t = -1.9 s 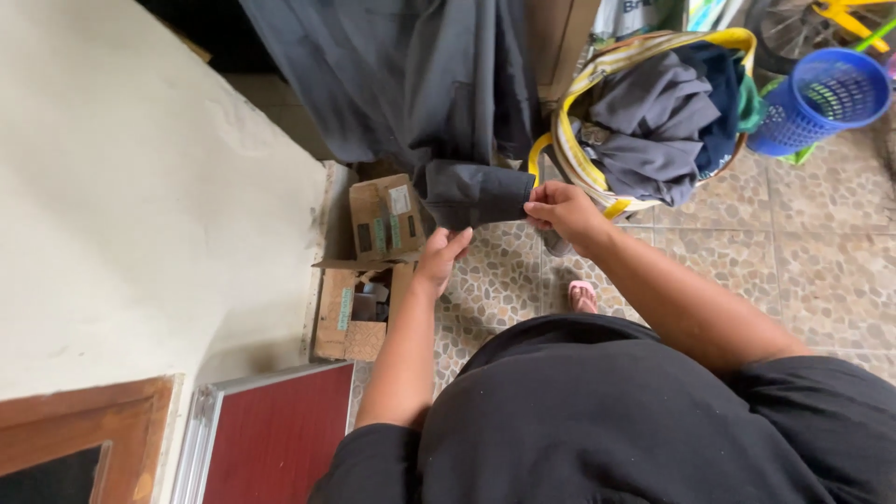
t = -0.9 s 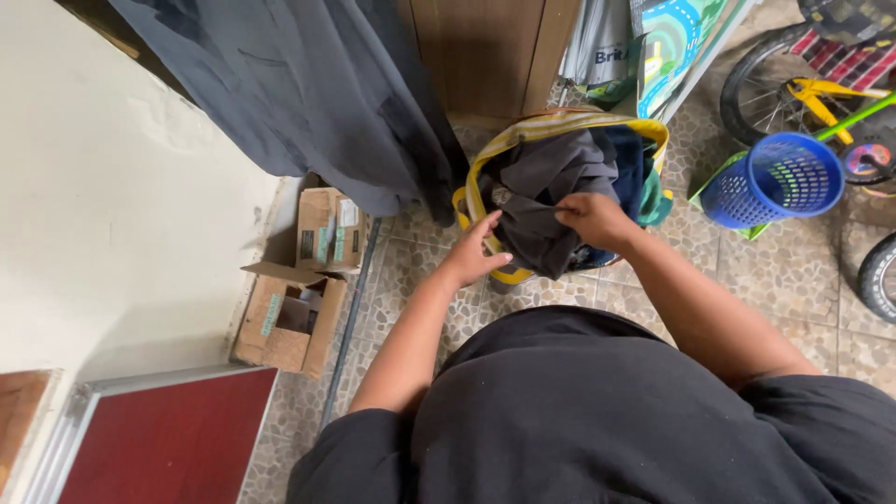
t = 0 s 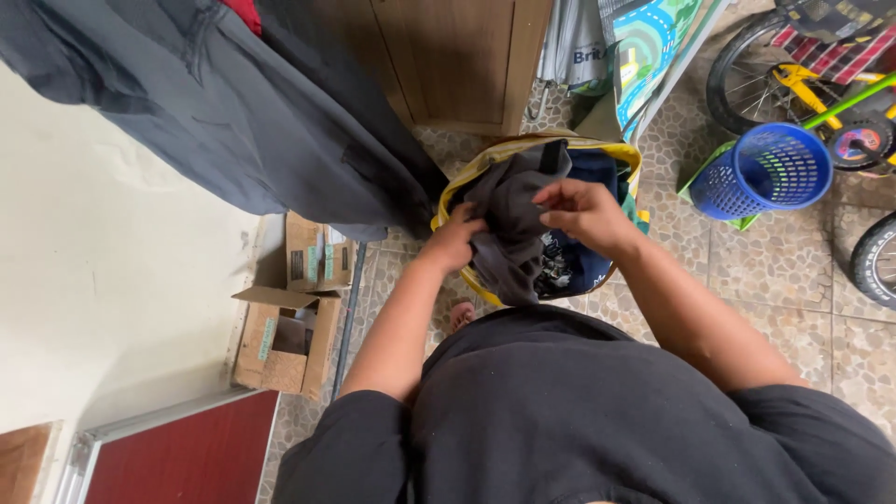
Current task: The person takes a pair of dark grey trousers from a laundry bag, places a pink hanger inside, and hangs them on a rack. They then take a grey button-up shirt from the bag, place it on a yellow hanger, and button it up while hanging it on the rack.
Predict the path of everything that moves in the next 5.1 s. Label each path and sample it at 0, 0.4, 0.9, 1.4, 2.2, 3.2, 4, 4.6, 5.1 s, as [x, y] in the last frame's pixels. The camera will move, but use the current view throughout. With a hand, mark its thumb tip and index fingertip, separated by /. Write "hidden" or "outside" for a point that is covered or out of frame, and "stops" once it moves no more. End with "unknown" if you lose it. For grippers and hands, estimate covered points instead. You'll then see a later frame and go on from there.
grey button-up shirt: [511, 224] [501, 219] [495, 177] [582, 173] [544, 173] [571, 161] [533, 171] [557, 178] [540, 206]
left hand: [468, 243]/[490, 229] [445, 212]/[457, 193] [435, 142]/[447, 122] [499, 120]/[496, 116] [348, 109]/[376, 101] [385, 87]/[384, 73] [418, 90]/[421, 85] [422, 151]/[416, 126] [464, 163]/[481, 123]
right hand: [544, 219]/[541, 200] [560, 236]/[573, 176] [542, 249]/[549, 180] [605, 181]/[620, 153] [684, 148]/[684, 133] [811, 96]/[847, 68] [645, 103]/[651, 101] [691, 57]/[694, 71] [561, 155]/[579, 73]

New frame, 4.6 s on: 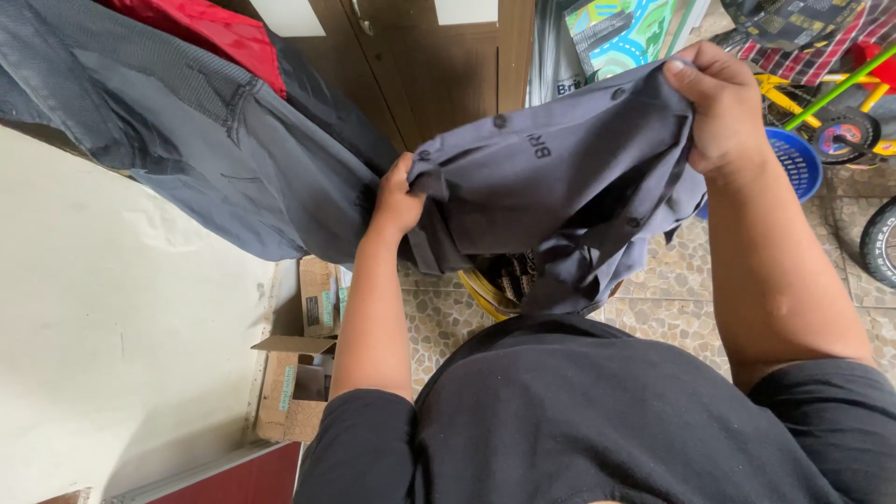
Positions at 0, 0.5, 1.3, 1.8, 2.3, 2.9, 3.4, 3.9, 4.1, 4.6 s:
grey button-up shirt: [560, 189] [548, 214] [547, 214] [549, 238] [558, 253] [538, 146] [534, 121] [571, 203] [561, 206] [446, 96]
left hand: [431, 179]/[423, 157] [474, 182]/[485, 144] [461, 185]/[464, 184] [529, 221]/[524, 238] [546, 249]/[499, 272] [382, 92]/[384, 42] outside [560, 183]/[549, 59] [551, 130]/[561, 109] [420, 5]/outside
right hand: [667, 66]/[671, 77] [562, 163]/[569, 91] [502, 276]/[507, 272] [529, 170]/[522, 107] [507, 196]/[499, 174] outside outside [589, 108]/[588, 108] [568, 145]/[597, 88] [564, 116]/[579, 102]

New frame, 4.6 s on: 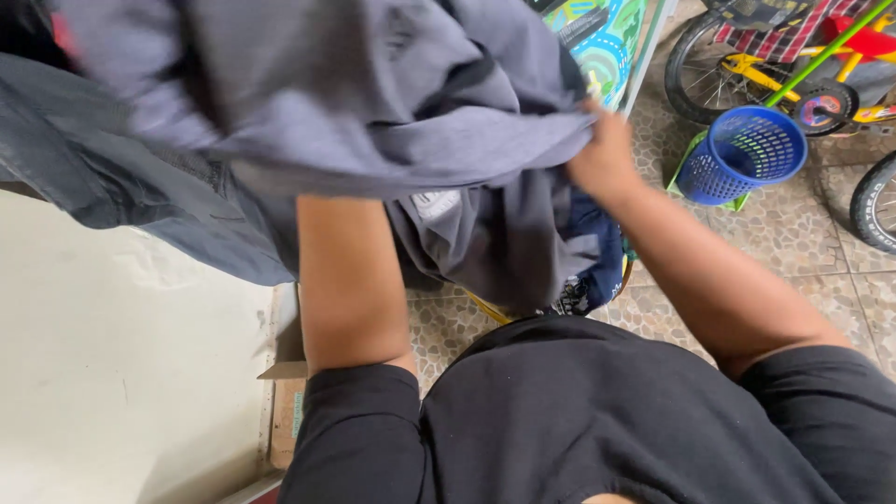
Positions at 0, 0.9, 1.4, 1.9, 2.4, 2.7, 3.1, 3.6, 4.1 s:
grey button-up shirt: [434, 126] [521, 164] [537, 198] [542, 224] [538, 216] [560, 220] [579, 201] [587, 198] [595, 203]
left hand: [402, 46]/[397, 32] [419, 126]/[415, 82] [430, 148]/[440, 106] [463, 177]/[475, 163] [420, 195]/[421, 153] [478, 191]/[486, 171] [516, 146]/[516, 121] [521, 160]/[519, 137] [518, 185]/[509, 162]
right hand: [553, 131]/[567, 116] [689, 78]/[721, 16] [710, 119]/[682, 104] [654, 191]/[661, 124] [630, 196]/[608, 181] [648, 164]/[642, 144] [803, 27]/[793, 14] outside outside

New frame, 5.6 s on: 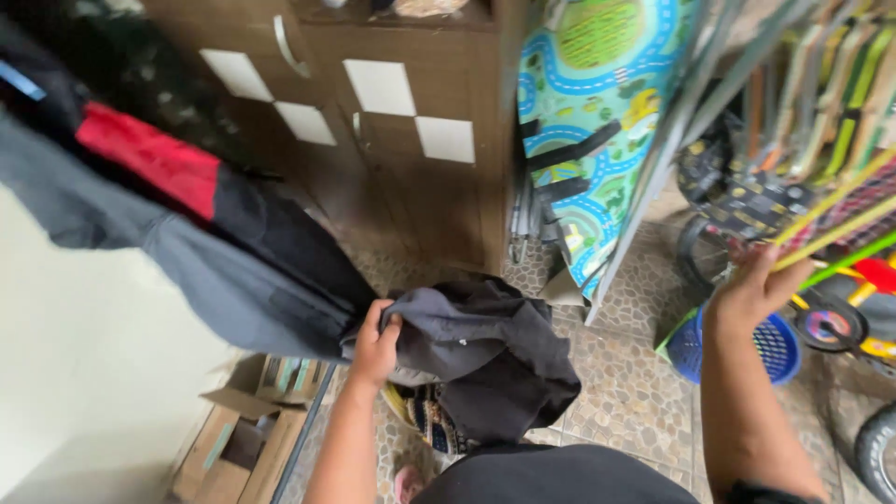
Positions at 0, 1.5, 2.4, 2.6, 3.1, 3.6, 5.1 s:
grey button-up shirt: [476, 357] outside outside outside outside outside outside
yellow plastic hanger: [847, 210] outside outside outside outside [68, 265] outside
left hand: [398, 315]/[399, 312] outside outside outside outside outside outside
right hand: [776, 249]/[785, 249] outside [54, 328]/[46, 316] [44, 272]/[31, 265] [55, 227]/[59, 217] [198, 301]/[187, 298] [106, 358]/[112, 354]

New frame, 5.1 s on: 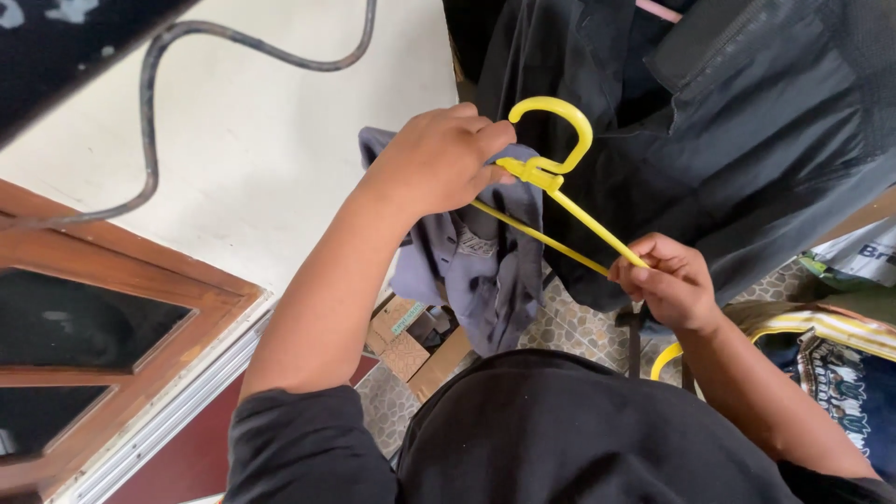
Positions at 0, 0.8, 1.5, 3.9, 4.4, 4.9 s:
grey button-up shirt: [469, 252] [484, 264] [524, 240] hidden [624, 154] [635, 160]
yellow plastic hanger: [532, 196] [521, 211] [552, 182] hidden [644, 74] [644, 74]
left hand: [508, 178]/[504, 147] [487, 197]/[497, 167] [517, 181]/[521, 157] [538, 78]/[528, 44] unknown
right hand: [635, 273]/[626, 266] [621, 218]/[621, 212] [613, 225]/[616, 185] unknown

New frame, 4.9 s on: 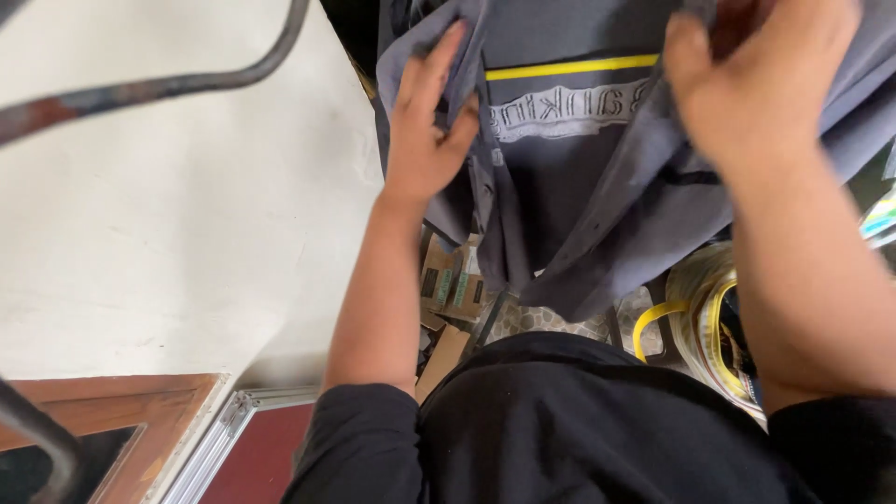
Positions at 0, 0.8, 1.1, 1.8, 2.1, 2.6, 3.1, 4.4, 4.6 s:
left hand: [471, 97]/[456, 37] [509, 218]/[495, 214] [556, 216]/[561, 204] [563, 206]/[557, 200] [559, 205]/[555, 212] [566, 217]/[562, 223] [572, 211]/[562, 216] [570, 212]/[557, 227] [566, 210]/[553, 223]

